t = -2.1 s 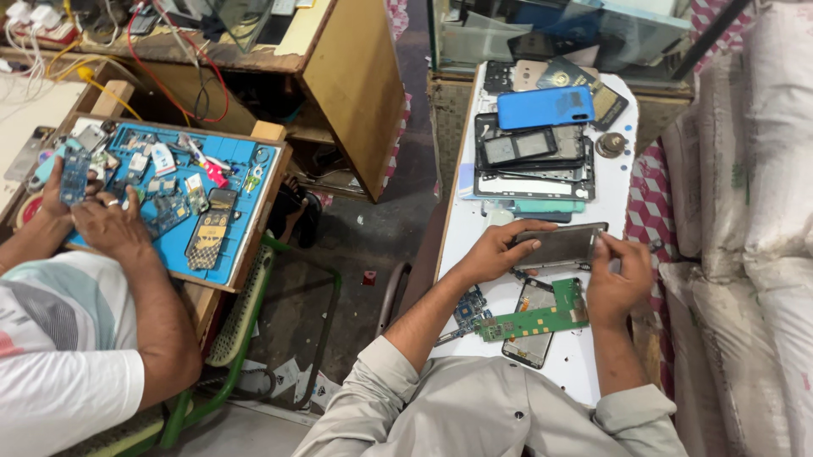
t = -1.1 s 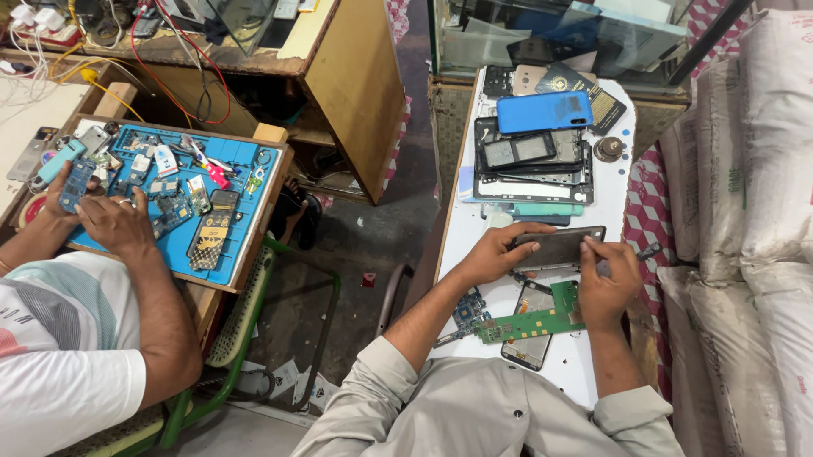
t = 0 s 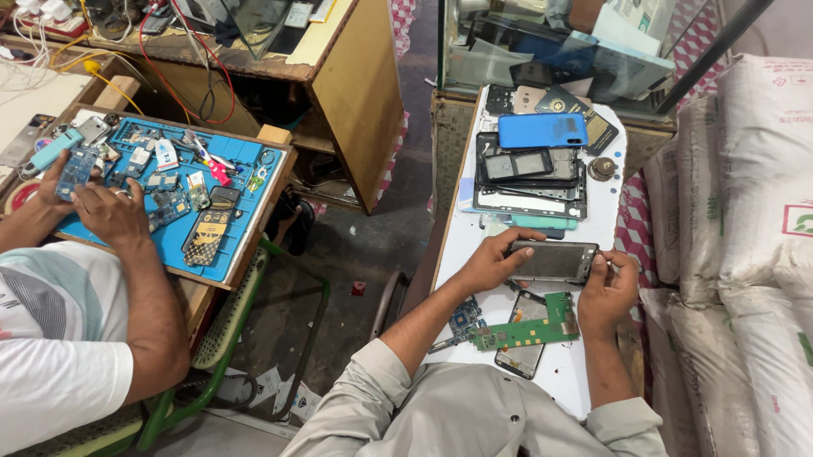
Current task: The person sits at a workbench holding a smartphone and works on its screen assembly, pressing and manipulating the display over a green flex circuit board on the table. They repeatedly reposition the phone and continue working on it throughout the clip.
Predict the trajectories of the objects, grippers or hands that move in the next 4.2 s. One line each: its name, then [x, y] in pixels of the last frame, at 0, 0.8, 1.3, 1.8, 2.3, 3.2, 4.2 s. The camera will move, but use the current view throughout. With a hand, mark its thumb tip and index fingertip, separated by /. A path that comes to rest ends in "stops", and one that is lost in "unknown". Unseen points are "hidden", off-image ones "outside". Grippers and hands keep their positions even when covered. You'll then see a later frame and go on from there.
left hand: [532, 251]/[543, 238] [534, 257]/[542, 237] [537, 259]/[541, 224] [553, 280]/[546, 249] outside outside outside
right hand: [598, 257]/[601, 254] [613, 257]/[615, 257] stops

